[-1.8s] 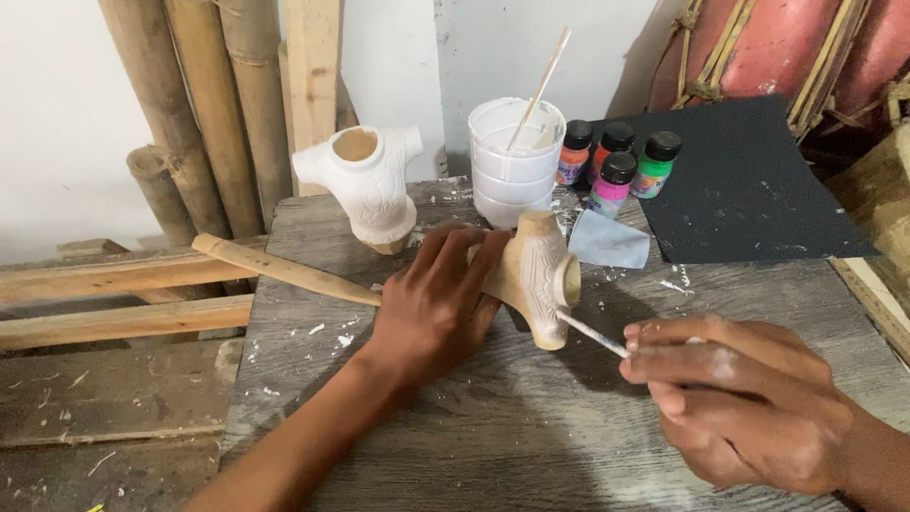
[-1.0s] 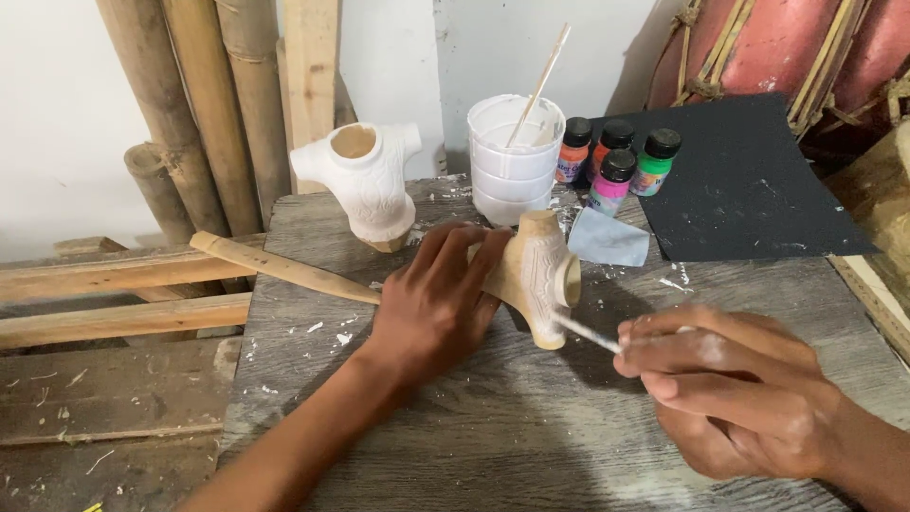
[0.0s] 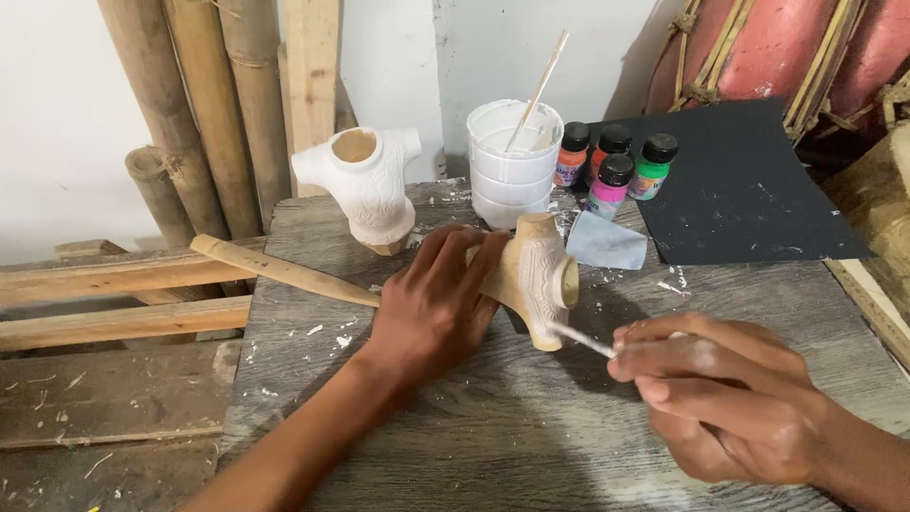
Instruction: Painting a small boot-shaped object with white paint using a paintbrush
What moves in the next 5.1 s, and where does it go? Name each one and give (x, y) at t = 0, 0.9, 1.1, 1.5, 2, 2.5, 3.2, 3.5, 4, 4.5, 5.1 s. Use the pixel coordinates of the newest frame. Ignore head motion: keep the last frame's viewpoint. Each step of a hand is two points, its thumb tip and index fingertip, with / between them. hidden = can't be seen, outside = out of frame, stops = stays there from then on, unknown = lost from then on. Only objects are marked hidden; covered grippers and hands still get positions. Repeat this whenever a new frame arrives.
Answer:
thin blue-handled paintbrush: (636, 364) (635, 363) (634, 338) (632, 360) (641, 348) (636, 360) (643, 360) (644, 367) (644, 361) (649, 364) (655, 326)
right hand: (650, 394)/(654, 390) (633, 387)/(637, 402) (652, 364)/(630, 379) (641, 395)/(617, 391) (652, 380)/(634, 380) (640, 385)/(640, 396) (662, 388)/(675, 399) (660, 391)/(645, 406) (658, 394)/(666, 415) (668, 407)/(648, 409) (658, 358)/(678, 373)

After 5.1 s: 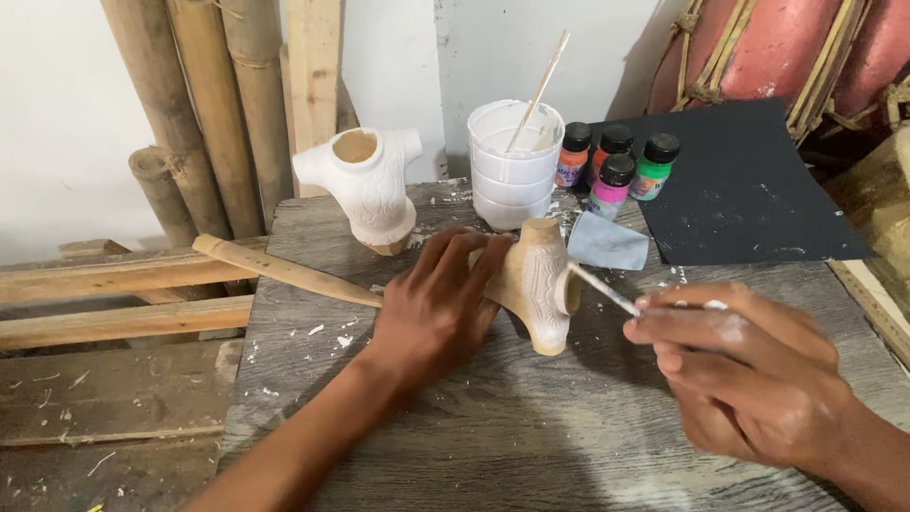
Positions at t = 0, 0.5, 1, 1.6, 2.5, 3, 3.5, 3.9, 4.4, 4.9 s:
thin blue-handled paintbrush: (655, 326) (651, 342) (677, 318) (685, 309) (666, 361) (651, 334) (646, 376) (639, 376) (639, 347) (637, 369)
right hand: (658, 359)/(678, 373) (684, 375)/(664, 377) (692, 336)/(689, 295) (695, 328)/(687, 317) (666, 379)/(662, 369) (659, 363)/(642, 359) (660, 392)/(645, 385) (634, 400)/(632, 393) (657, 378)/(629, 374) (630, 378)/(630, 376)

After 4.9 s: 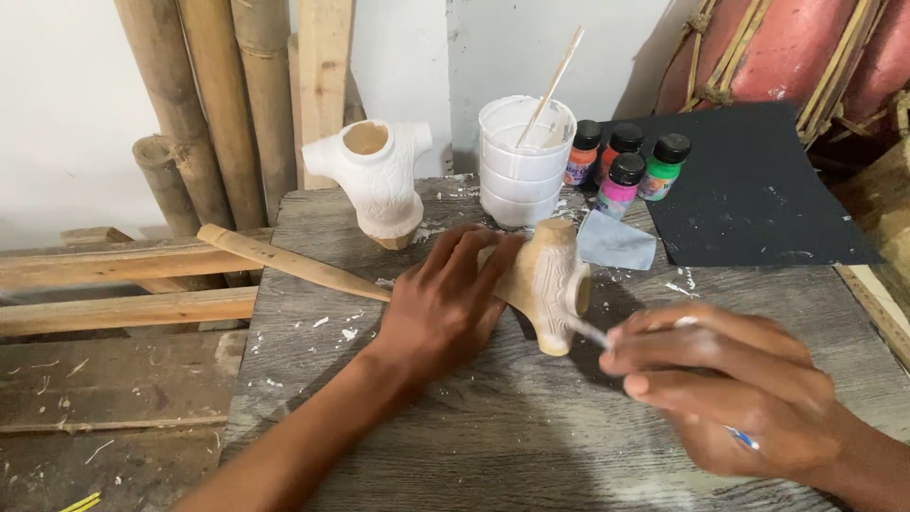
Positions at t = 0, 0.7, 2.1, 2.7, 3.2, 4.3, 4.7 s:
thin blue-handled paintbrush: (648, 370) (632, 398) (623, 359) (620, 389) (633, 386) stops
right hand: (640, 379)/(641, 377) (611, 418)/(604, 407) (603, 386)/(599, 385) (618, 409)/(598, 400) (620, 407)/(611, 385) (619, 415)/(606, 399) (612, 411)/(614, 395)

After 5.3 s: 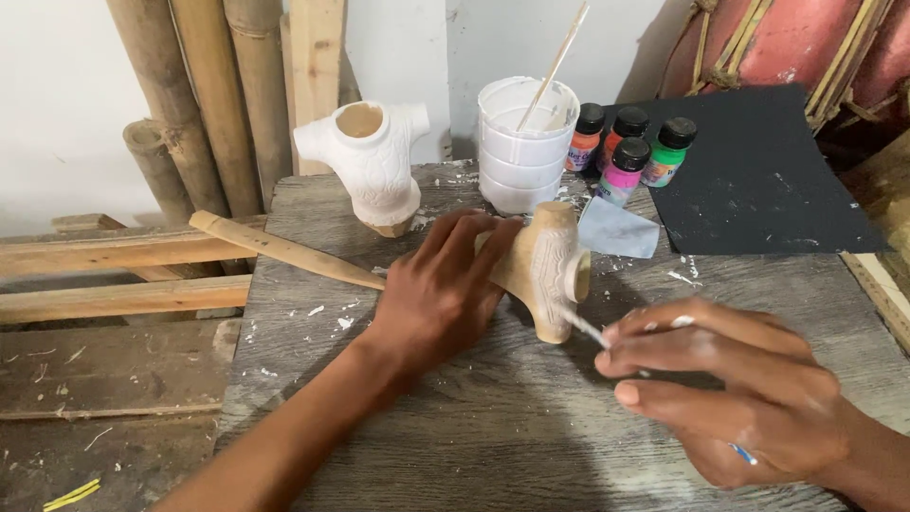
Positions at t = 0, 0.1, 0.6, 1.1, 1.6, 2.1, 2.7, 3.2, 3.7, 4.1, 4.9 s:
partly painted carved wooden boot-shaped piece: (545, 270) (545, 271) (546, 272) (544, 272) (546, 271) (542, 270) (542, 274) (540, 272) (528, 261) (520, 248) (505, 235)
thin blue-handled paintbrush: (647, 374) (657, 375) (652, 383) (654, 388) (656, 384) (662, 391) (662, 384) (665, 391) (662, 365) (662, 358) (656, 350)
left hand: (488, 271)/(514, 224) (483, 282)/(516, 226) (489, 273)/(515, 225) (489, 275)/(513, 222) (490, 278)/(516, 223) (486, 280)/(512, 221) (494, 281)/(513, 226) (491, 281)/(511, 221) (502, 303)/(502, 212) (525, 313)/(484, 210) (517, 293)/(471, 202)
right hand: (643, 391)/(625, 384) (656, 388)/(631, 385) (631, 402)/(632, 387) (638, 413)/(633, 390) (633, 403)/(634, 388) (647, 403)/(640, 400) (642, 406)/(637, 387) (644, 423)/(635, 399) (688, 431)/(681, 410) (687, 446)/(676, 401) (672, 401)/(646, 379)

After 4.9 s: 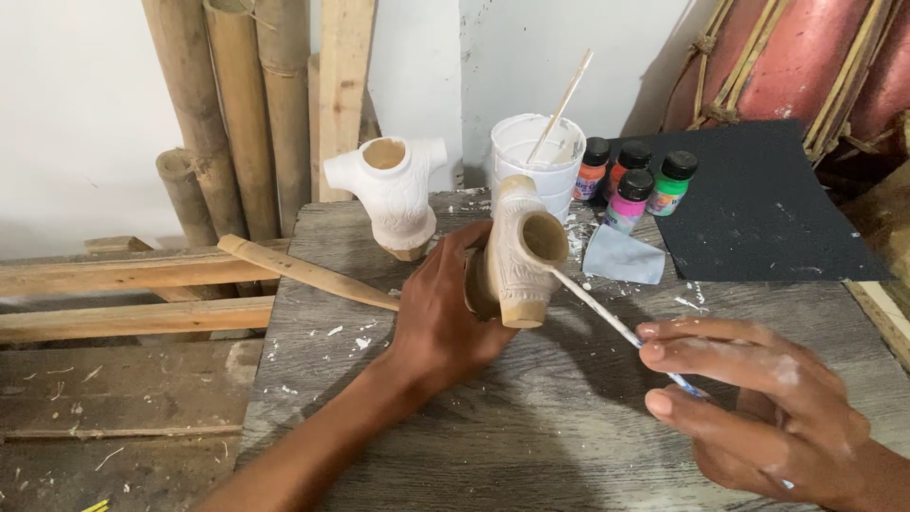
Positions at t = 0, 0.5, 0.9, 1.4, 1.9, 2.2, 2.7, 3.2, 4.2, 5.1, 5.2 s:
partly painted carved wooden boot-shaped piece: (518, 256) (519, 250) (510, 240) (512, 230) (512, 231) (516, 238) (517, 237) (516, 237) (518, 241) stops
thin blue-handled paintbrush: (661, 363) (669, 330) (680, 314) (618, 108) (541, 134) (538, 138) (606, 92) (682, 99) (675, 129) (700, 270) (697, 293)
left hand: (529, 311)/(486, 225) (526, 314)/(486, 220) (522, 305)/(479, 221) (522, 295)/(482, 219) (520, 290)/(481, 229) (518, 301)/(484, 226) (516, 301)/(482, 226) (516, 297)/(487, 227) (518, 306)/(490, 226) (519, 300)/(495, 229) (525, 297)/(494, 227)
right hand: (678, 411)/(652, 389) (696, 341)/(658, 360) (687, 375)/(670, 336) (611, 94)/(615, 88) (548, 143)/(534, 169) (556, 150)/(530, 172) (669, 39)/(646, 80) (736, 55)/(720, 83) (708, 121)/(710, 113) (731, 271)/(736, 270) (723, 303)/(736, 302)

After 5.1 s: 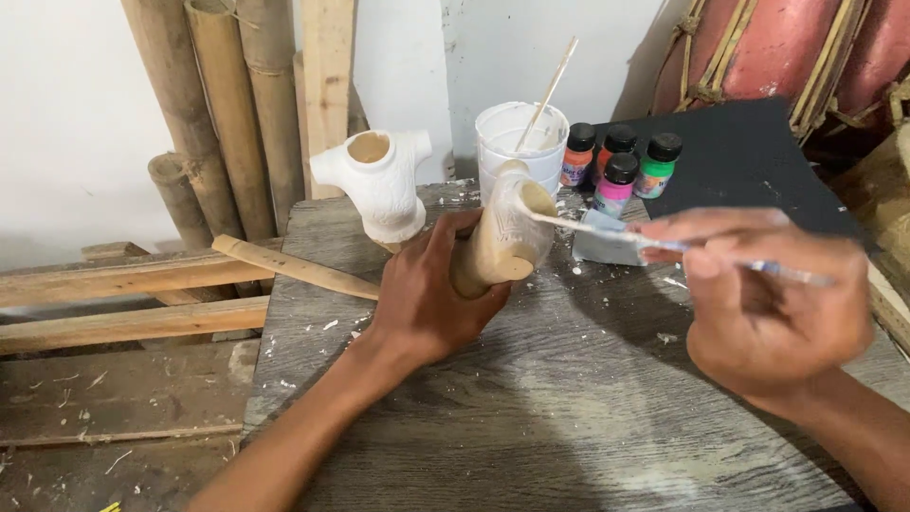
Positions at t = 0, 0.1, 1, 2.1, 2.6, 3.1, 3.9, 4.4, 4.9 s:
partly painted carved wooden boot-shaped piece: (505, 232) (504, 232) (509, 236) (522, 242) (521, 242) (519, 240) (509, 230) (502, 228) (502, 232)
thin blue-handled paintbrush: (673, 247) (670, 270) (657, 296) (657, 282) (653, 286) (649, 307) (643, 312) (637, 289) (634, 298)
left hand: (506, 287)/(480, 218) (512, 284)/(478, 216) (510, 294)/(481, 221) (495, 284)/(492, 222) (487, 281)/(489, 221) (492, 280)/(484, 219) (508, 285)/(470, 212) (514, 288)/(475, 212) (516, 293)/(480, 217)
right hand: (701, 247)/(707, 245) (694, 278)/(707, 276) (681, 320)/(685, 313) (676, 295)/(665, 300) (688, 305)/(675, 304) (672, 336)/(661, 327) (677, 356)/(664, 332) (651, 328)/(631, 309) (656, 341)/(641, 327)

